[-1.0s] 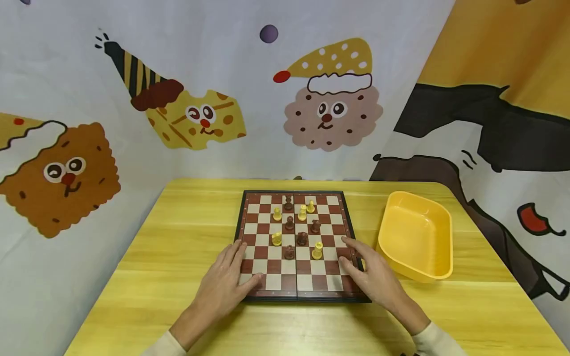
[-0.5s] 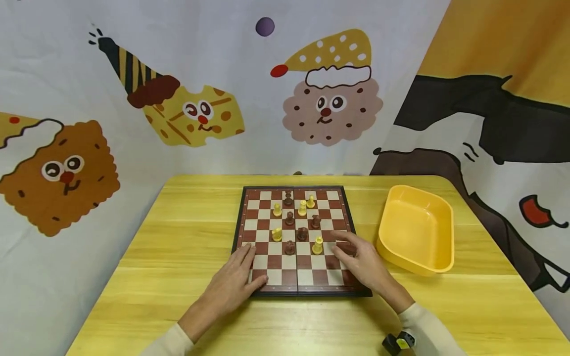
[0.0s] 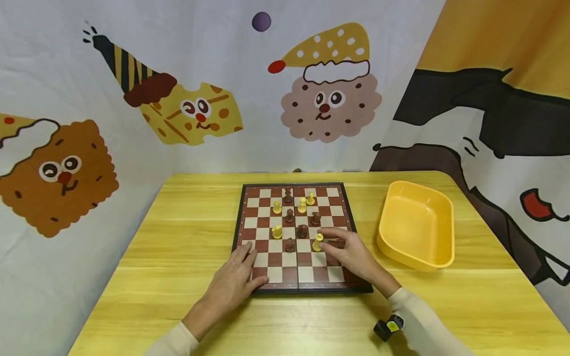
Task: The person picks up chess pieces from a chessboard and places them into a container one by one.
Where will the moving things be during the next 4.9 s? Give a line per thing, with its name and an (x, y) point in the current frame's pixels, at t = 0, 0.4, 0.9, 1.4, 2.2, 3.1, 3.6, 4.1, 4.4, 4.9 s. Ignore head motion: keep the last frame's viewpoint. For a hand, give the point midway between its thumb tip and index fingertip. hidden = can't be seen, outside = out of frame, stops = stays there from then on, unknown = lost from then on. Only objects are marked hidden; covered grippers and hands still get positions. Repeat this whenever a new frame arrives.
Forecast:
cream chess rook: (318, 242) (318, 242) (318, 242) (326, 229) (346, 222) (371, 215) (389, 213) (399, 213) (403, 213) (406, 213)
right hand: (320, 239) (316, 243) (318, 241) (325, 230) (345, 221) (371, 215) (389, 212) (398, 212) (402, 212) (406, 211)

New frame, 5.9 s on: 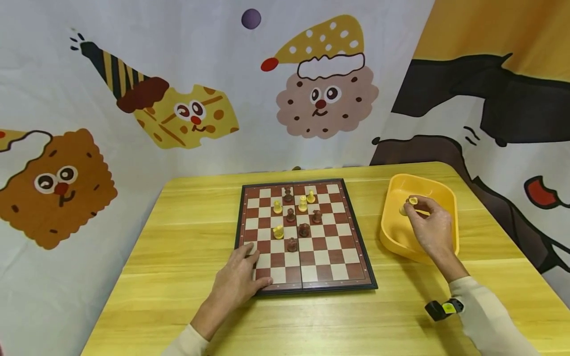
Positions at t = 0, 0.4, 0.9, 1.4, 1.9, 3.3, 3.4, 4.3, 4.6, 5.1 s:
cream chess rook: (410, 205) (388, 226) stops
right hand: (411, 201) (413, 199) (405, 198) (385, 199) (371, 197) (335, 200) (332, 201) (318, 215) stops

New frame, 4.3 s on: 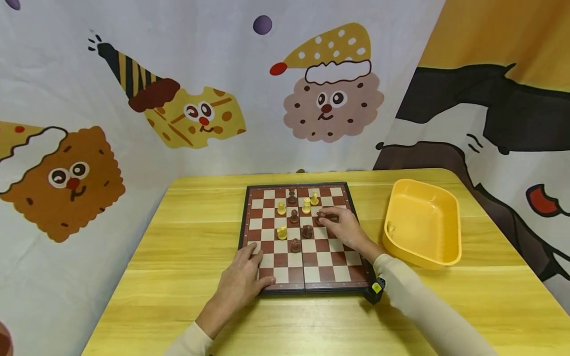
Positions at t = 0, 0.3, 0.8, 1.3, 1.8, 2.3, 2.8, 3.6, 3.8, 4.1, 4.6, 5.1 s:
dark brown chess piece: (321, 218) (320, 218) (320, 217) (321, 211) (325, 210) (336, 210) (345, 210) (363, 213) (367, 213) (376, 212) (403, 208) (410, 209)
right hand: (321, 216) (319, 216) (320, 216) (322, 209) (327, 209) (336, 208) (345, 209) (363, 209) (369, 210) (377, 209) (405, 204) (413, 205)

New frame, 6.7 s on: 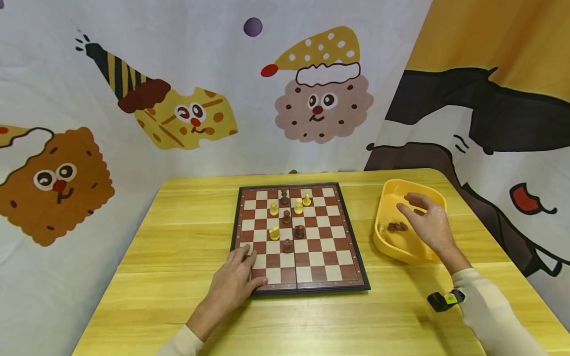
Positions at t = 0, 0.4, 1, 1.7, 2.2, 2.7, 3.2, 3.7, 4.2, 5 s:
right hand: (406, 200) (404, 199) (379, 209) (356, 212) (338, 219) (320, 221) (309, 226) (299, 230) stops

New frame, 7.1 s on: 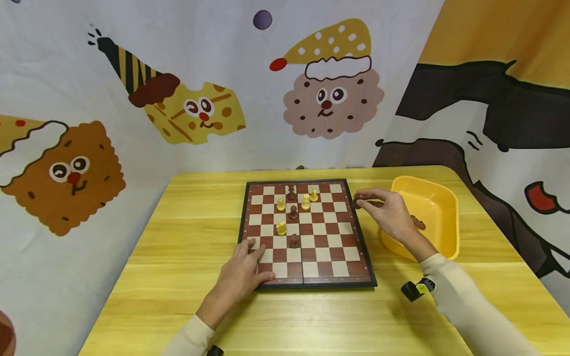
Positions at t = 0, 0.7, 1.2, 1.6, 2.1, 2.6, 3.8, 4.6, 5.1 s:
dark brown chess piece: (357, 202) (385, 205) (407, 205) (415, 206) (420, 205) (421, 204) (402, 232) stops
right hand: (359, 198) (388, 202) (412, 202) (420, 202) (427, 201) (427, 200) (431, 186) (387, 198) (364, 194)

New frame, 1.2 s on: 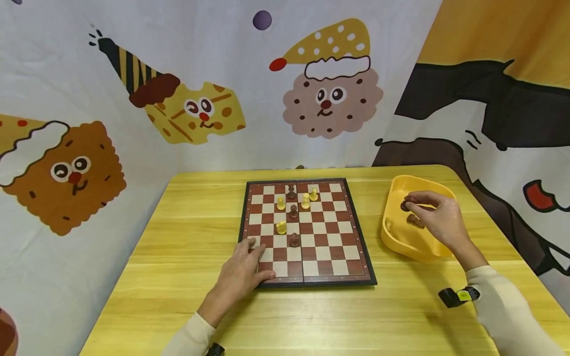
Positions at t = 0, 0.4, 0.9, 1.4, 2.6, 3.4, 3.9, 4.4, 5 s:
dark brown chess piece: (406, 204) (414, 204) (419, 203) (420, 203) (402, 230) stops
right hand: (411, 201) (419, 201) (426, 199) (426, 199) (430, 185) (386, 197) (364, 193) (339, 190) (309, 194)

